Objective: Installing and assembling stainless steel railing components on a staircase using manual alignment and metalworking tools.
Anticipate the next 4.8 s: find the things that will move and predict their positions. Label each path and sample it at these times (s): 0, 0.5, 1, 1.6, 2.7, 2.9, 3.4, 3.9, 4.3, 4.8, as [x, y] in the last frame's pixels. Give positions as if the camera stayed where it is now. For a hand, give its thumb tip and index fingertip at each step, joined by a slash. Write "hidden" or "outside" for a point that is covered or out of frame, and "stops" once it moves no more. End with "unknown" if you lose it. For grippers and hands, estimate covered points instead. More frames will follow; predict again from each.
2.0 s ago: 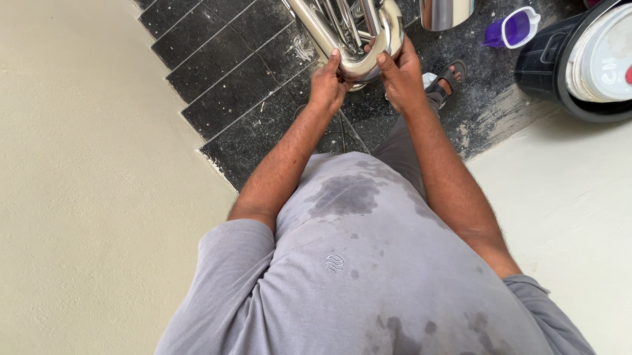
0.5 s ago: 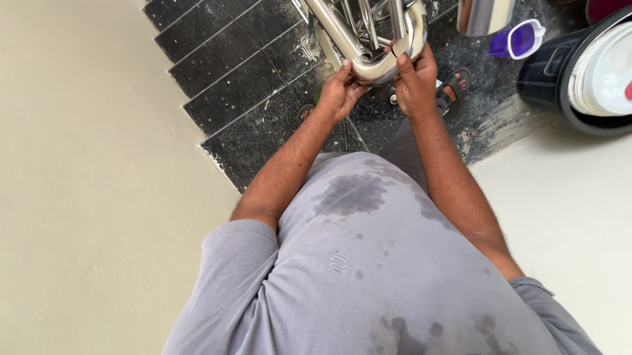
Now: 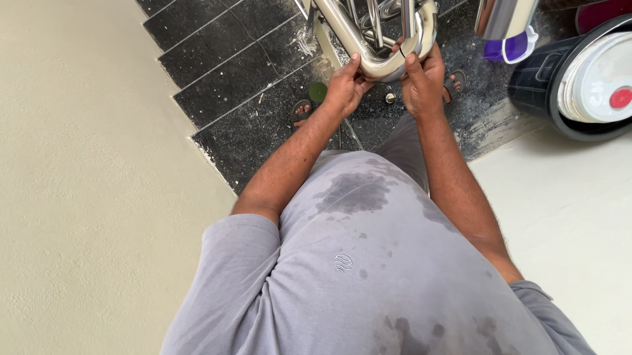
long curved steel pipe bend: [383, 69] [385, 68] [386, 68] [388, 69] [376, 76] stops
short steel pipe elbow: [427, 22] [428, 22] [428, 22] [428, 24] [417, 39] [412, 44] [409, 45] [414, 46] stops
left hand: [353, 54]/[367, 58] [353, 55]/[367, 59] [353, 75]/[353, 46] [362, 70]/[376, 45] [353, 78]/[369, 51] [352, 76]/[371, 51] [349, 85]/[370, 57] [349, 80]/[371, 57] stops
right hand: [411, 56]/[412, 34] [411, 56]/[413, 34] [412, 56]/[415, 33] [413, 56]/[416, 34] [400, 63]/[408, 39] [397, 63]/[404, 44] [396, 62]/[403, 45] [397, 66]/[406, 42] stops

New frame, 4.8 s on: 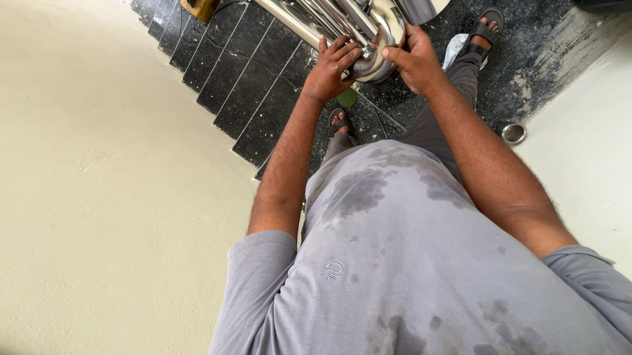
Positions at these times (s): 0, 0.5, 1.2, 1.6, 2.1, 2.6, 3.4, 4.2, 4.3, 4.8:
long curved steel pipe bend: [371, 69] [370, 69] [370, 69] [368, 69] [370, 68] [371, 66] [368, 66] [358, 54] [353, 50] [342, 43]
short steel pipe elbow: [391, 24] [390, 23] [388, 23] [386, 23] [386, 24] [387, 23] [386, 21] [370, 21] [358, 16] [344, 16]
left hand: [353, 78]/[364, 49] [354, 80]/[362, 50] [350, 82]/[365, 50] [350, 83]/[362, 50] [348, 79]/[361, 49] [348, 79]/[361, 48] [348, 79]/[360, 47] [339, 76]/[350, 44] [337, 73]/[344, 42] [332, 74]/[336, 52]
right hand: [385, 50]/[382, 25] [381, 52]/[381, 23] [381, 52]/[380, 25] [378, 51]/[377, 24] [379, 48]/[376, 23] [386, 40]/[379, 20] [380, 48]/[377, 20] [365, 51]/[371, 13] [360, 49]/[365, 12] [352, 55]/[357, 12]

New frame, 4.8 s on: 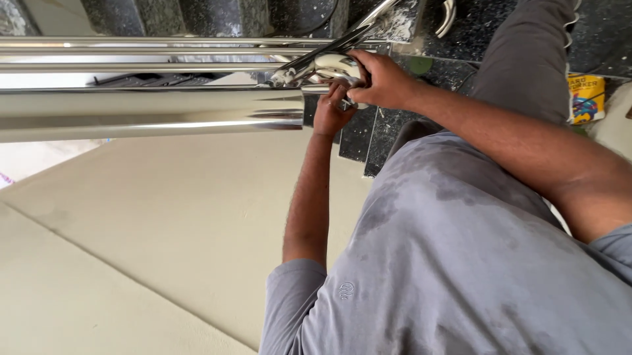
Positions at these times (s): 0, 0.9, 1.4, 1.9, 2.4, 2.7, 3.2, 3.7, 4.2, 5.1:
long curved steel pipe bend: [348, 81] [354, 94] [357, 97] [362, 102] [364, 82] [351, 73] [351, 56] [367, 38] [362, 42] [361, 46]
short steel pipe elbow: [334, 65] [342, 71] [340, 72] [363, 73] [348, 42] [338, 22] [335, 5] [334, 4] [328, 12] [329, 14]
left hand: [355, 105]/[351, 86] [357, 112]/[349, 87] [357, 113]/[350, 86] [357, 114]/[356, 83] [361, 95]/[345, 67] [348, 102]/[320, 92] [350, 125]/[354, 126] [334, 57]/[355, 43] [337, 55]/[362, 38] [338, 59]/[357, 44]
right hand: [353, 95]/[346, 54] [354, 99]/[355, 60] [349, 98]/[349, 62] [352, 92]/[352, 65] [347, 73]/[345, 49] [342, 57]/[339, 30] [341, 38]/[338, 12] [342, 36]/[339, 11] [335, 42]/[331, 18] [335, 43]/[333, 20]

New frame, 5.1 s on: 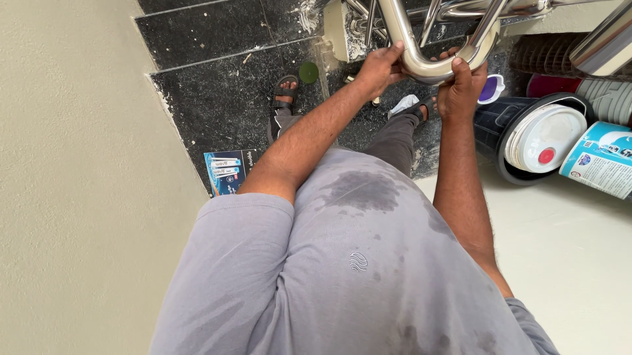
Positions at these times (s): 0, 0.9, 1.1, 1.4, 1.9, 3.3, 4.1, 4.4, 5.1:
long curved steel pipe bend: [431, 71] [429, 71] [426, 72] [415, 78] [414, 91] [416, 112] [427, 165] [419, 169] [413, 164]
short steel pipe elbow: [480, 44] [479, 46] [476, 47] [458, 59] [454, 86] [439, 117] [482, 135] [476, 138] [472, 139]
small round steel end cap: [376, 100] [376, 100] [376, 100] [376, 100] [376, 100] [402, 72] [452, 105] [455, 101] [465, 92]
left hand: [399, 43]/[405, 53] [400, 60]/[421, 45] [397, 65]/[418, 46] [386, 68]/[405, 52] [338, 78]/[352, 54] [429, 66]/[420, 67] [482, 127]/[512, 100] [557, 75]/[491, 126] [556, 99]/[489, 125]
right hand: [456, 59]/[467, 46] [453, 60]/[465, 46] [452, 61]/[462, 47] [439, 67]/[449, 52] [438, 90]/[441, 80] [435, 121]/[425, 110] [457, 141]/[451, 129] [447, 145]/[454, 124] [443, 141]/[440, 124]

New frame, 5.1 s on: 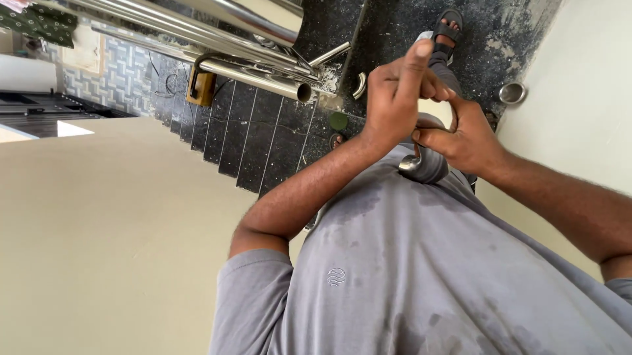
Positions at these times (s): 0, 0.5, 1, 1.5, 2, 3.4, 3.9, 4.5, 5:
long curved steel pipe bend: [431, 163] [428, 155] [445, 164] [529, 87] [471, 137] [560, 116] [536, 68] [421, 101] [389, 133]
short steel pipe elbow: [434, 110] [428, 74] [379, 92] [378, 124] [389, 119] [392, 128] [365, 145] [354, 92] [391, 79]
small round steel end cap: [414, 68] [408, 65] [371, 66] [380, 119] [391, 112] [393, 125] [367, 119] [371, 91] [374, 74]
left hand: [420, 52]/[428, 94] [423, 70]/[434, 53] [391, 87]/[381, 53] [396, 142]/[387, 100] [403, 137]/[392, 90] [403, 143]/[392, 79] [348, 127]/[380, 103] [349, 86]/[353, 80] [395, 83]/[384, 69]
right hand: [422, 133]/[417, 115] [431, 105]/[410, 97] [465, 152]/[453, 150] [469, 134]/[479, 98] [430, 150]/[436, 114] [437, 148]/[449, 107] [599, 84]/[574, 72] [428, 87]/[421, 70] [403, 94]/[390, 80]

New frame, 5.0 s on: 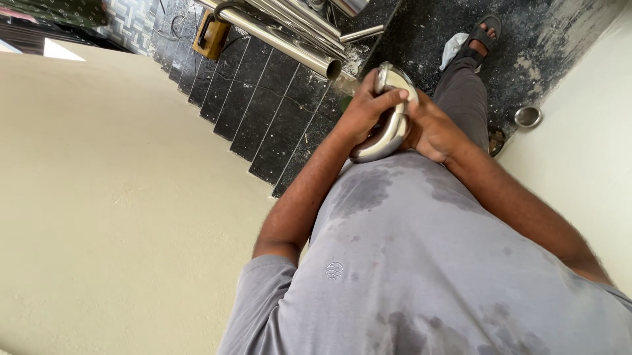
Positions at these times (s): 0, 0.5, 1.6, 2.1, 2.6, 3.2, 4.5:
long curved steel pipe bend: [385, 141] [402, 131] [365, 61] [362, 57] [357, 58] [357, 57] [358, 51]
short steel pipe elbow: [399, 87] [419, 77] [360, 11] [356, 13] [349, 11] [354, 12] [352, 5]
small round steel end cap: [382, 77] [404, 68] [346, 5] hidden hidden [345, 6] hidden
left hand: [402, 93]/[393, 73] [382, 127]/[379, 108] [335, 65]/[349, 61] [334, 63]/[348, 57] [331, 67]/[345, 59] stops
right hand: [408, 107]/[397, 86] [420, 89]/[408, 80] [365, 28]/[362, 23] [359, 31]/[358, 17] [357, 36]/[350, 17] [359, 45]/[354, 16] [357, 37]/[353, 14]

